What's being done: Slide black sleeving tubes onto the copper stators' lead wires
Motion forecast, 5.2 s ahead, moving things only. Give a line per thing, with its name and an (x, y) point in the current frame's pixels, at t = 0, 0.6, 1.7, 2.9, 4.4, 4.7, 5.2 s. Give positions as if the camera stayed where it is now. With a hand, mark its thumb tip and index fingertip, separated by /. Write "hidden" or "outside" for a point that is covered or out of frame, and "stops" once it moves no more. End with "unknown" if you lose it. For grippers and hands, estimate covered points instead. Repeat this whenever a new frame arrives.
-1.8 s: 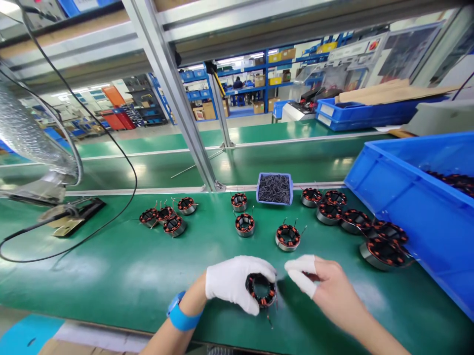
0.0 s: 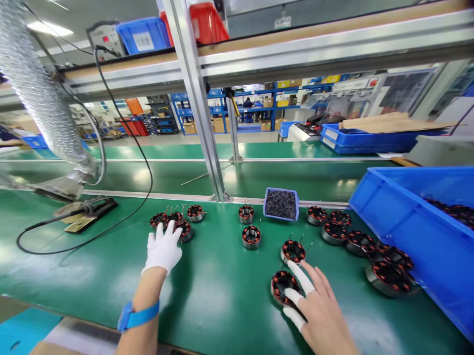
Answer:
copper-wound stator: (285, 288) (343, 283) stops
copper-wound stator: (182, 232) (251, 293) (258, 305) (259, 305) (261, 305) (261, 306) (257, 302)
left hand: (176, 244)/(182, 228) (252, 315)/(252, 293) (264, 310)/(265, 298) (262, 308)/(264, 299) (263, 307)/(269, 289) (264, 309)/(270, 290) (263, 318)/(247, 260)
right hand: (287, 305)/(287, 298) (283, 202)/(284, 202) (283, 209)/(281, 211) (273, 270)/(274, 270) (283, 280)/(273, 271) (280, 286)/(273, 286) (259, 282)/(267, 289)

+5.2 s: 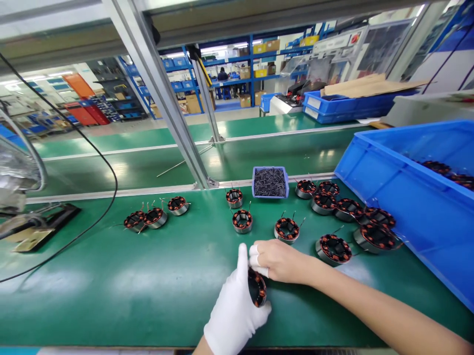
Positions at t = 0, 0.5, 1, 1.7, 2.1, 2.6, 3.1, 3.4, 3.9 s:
copper-wound stator: (255, 288) (259, 288) (256, 287) (260, 294) (262, 294) (258, 271) (265, 282) (265, 281) (273, 286)
left hand: (262, 301)/(239, 247) (266, 293)/(238, 251) (251, 263)/(255, 266) (255, 275)/(258, 274) (254, 274)/(249, 259) (271, 278)/(261, 264) (258, 269)/(249, 272) (268, 265)/(267, 254) (273, 262)/(280, 260)
right hand: (255, 268)/(264, 273) (261, 268)/(266, 278) (265, 270)/(254, 269) (265, 271)/(253, 273) (265, 270)/(255, 272) (302, 295)/(297, 303) (270, 262)/(269, 258) (266, 257)/(264, 257) (287, 267)/(284, 255)

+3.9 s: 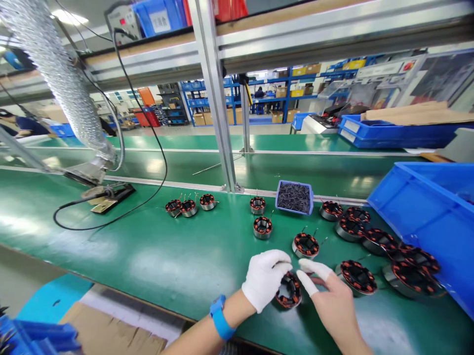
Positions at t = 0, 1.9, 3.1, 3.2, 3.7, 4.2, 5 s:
copper-wound stator: (287, 290) (314, 289) stops
copper-wound stator: (207, 202) (241, 282) (236, 288) stops
left hand: (289, 268)/(296, 268) (246, 297)/(244, 276) (236, 294)/(241, 278) (236, 294)/(242, 277) (237, 293)/(242, 277) (237, 292)/(243, 271) (237, 299)/(238, 257)

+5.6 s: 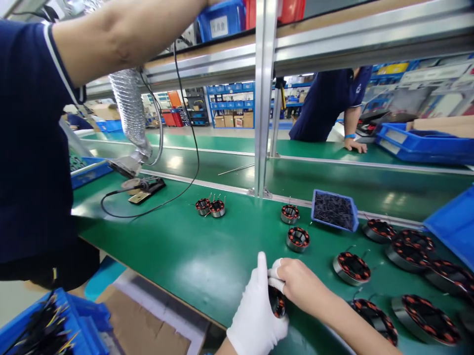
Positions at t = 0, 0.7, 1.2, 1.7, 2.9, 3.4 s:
copper-wound stator: (276, 302) (274, 301) (276, 306) (272, 305) (275, 287) (282, 284)
left hand: (282, 313)/(259, 256) (269, 275)/(270, 280) (270, 280)/(272, 290) (272, 283)/(266, 271) (279, 277)/(271, 266) (288, 281)/(290, 271)
right hand: (283, 278)/(283, 292) (282, 284)/(274, 281) (283, 285)/(273, 288) (284, 284)/(273, 287) (286, 268)/(283, 267) (291, 265)/(291, 261)

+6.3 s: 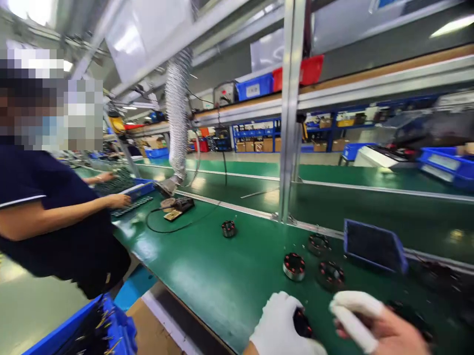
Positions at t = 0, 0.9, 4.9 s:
copper-wound stator: (300, 323) (306, 330) outside
left hand: outside/(304, 315) (311, 351)/(313, 325) (318, 337)/(320, 333)

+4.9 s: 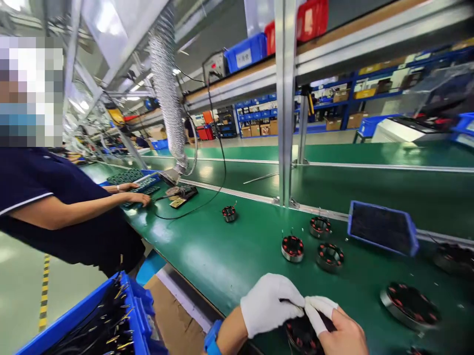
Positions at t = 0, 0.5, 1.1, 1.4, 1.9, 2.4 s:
copper-wound stator: (305, 333) (303, 328) (311, 330) (312, 319) stops
left hand: (308, 315)/(311, 311) (301, 305)/(304, 303) outside/(333, 313) (325, 323)/(314, 297) (314, 303)/(318, 299) (295, 284)/(287, 263)
right hand: (315, 311)/(305, 303) (312, 306)/(301, 300) (357, 351)/(338, 334) (339, 351)/outside (326, 311)/(327, 312) (325, 304)/(321, 302)

